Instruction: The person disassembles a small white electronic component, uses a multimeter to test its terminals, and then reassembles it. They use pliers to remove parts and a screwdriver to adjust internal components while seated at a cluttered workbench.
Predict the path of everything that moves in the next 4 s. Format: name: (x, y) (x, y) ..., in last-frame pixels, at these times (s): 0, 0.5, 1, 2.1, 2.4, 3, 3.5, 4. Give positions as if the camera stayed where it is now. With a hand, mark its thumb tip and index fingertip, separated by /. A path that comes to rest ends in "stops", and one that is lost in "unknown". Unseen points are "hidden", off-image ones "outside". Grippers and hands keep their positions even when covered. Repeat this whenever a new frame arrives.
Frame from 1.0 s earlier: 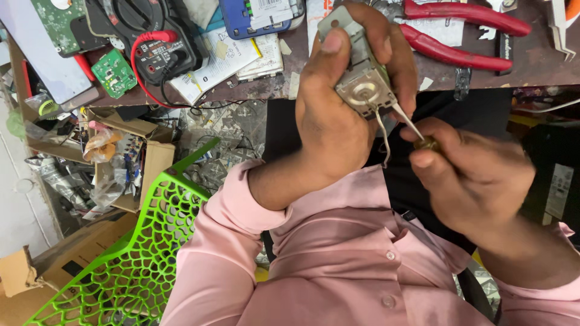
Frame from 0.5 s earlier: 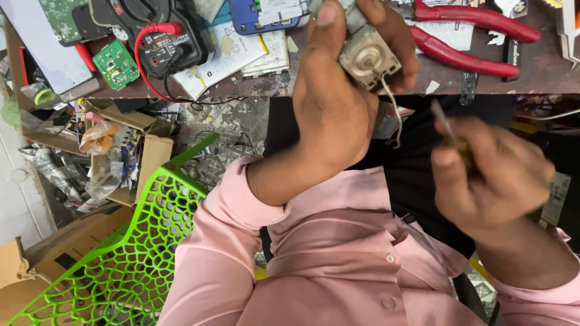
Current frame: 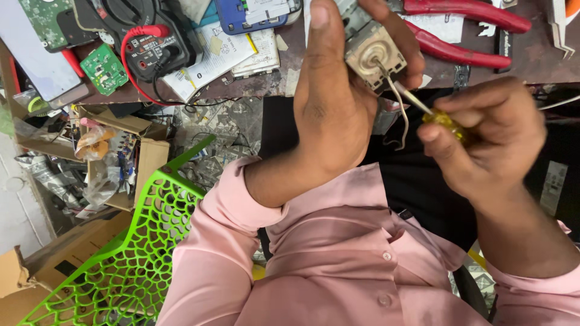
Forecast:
white and metal thermostat body: (359, 24) (371, 29) (373, 28) (384, 29) (377, 28) (404, 72) (332, 35) (351, 38)
yellow-handled screwdriver: (433, 116) (422, 115) (419, 114) (422, 112) (490, 108) (473, 126) (511, 108) (467, 76)
square metal cap with thin tube: (376, 59) (387, 61) (390, 59) (397, 65) (398, 55) (423, 100) (464, 78) (435, 45)
left hand: (310, 12)/(376, 41) (329, 23)/(388, 44) (335, 23)/(390, 46) (347, 16)/(399, 42) (337, 27)/(386, 30) (388, 60)/(414, 47) (296, 7)/(348, 20) (300, 2)/(366, 27)
right hand: (431, 123)/(460, 102) (428, 129)/(452, 115) (445, 119)/(446, 116) (447, 111)/(442, 105) (438, 116)/(450, 107) (432, 112)/(426, 118) (469, 91)/(465, 92) (432, 71)/(422, 81)

